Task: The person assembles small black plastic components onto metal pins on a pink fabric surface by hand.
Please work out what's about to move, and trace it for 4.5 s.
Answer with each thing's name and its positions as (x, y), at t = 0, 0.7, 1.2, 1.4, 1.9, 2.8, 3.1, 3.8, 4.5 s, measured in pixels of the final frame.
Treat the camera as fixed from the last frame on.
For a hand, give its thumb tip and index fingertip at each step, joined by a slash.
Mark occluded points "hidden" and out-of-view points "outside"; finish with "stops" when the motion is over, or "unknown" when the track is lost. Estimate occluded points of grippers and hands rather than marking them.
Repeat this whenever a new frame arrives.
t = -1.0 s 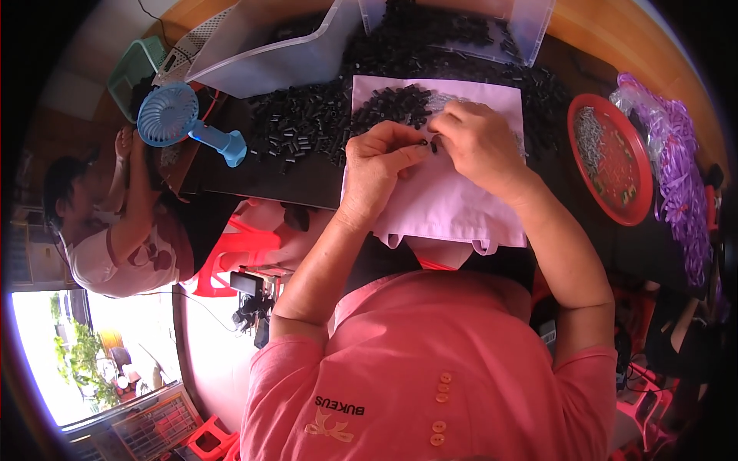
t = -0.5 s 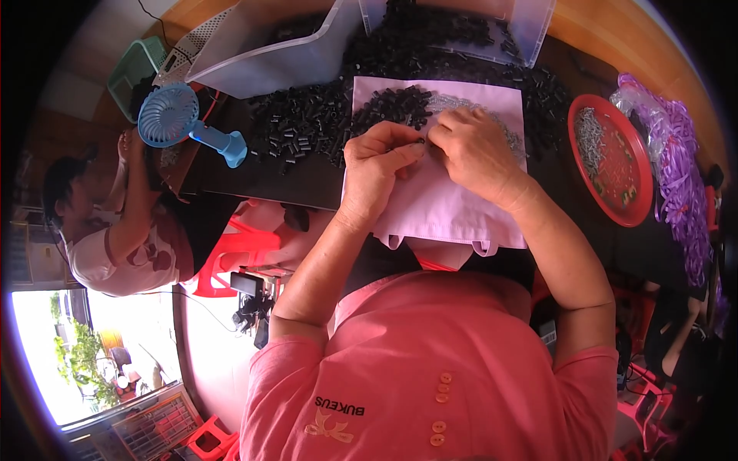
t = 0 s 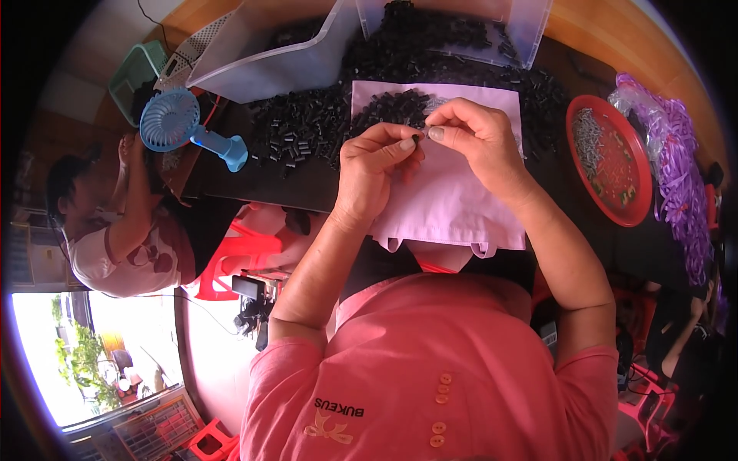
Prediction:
small black plastic component: (415, 138) (425, 142) (426, 142) (426, 143) (428, 142) (434, 140) hidden hidden hidden
left hand: (409, 139)/(415, 136) (421, 148)/(425, 141) (421, 147)/(427, 141) (421, 145)/(427, 142) (428, 146)/(429, 141) (434, 147)/(434, 142) (432, 141)/(431, 138) stops

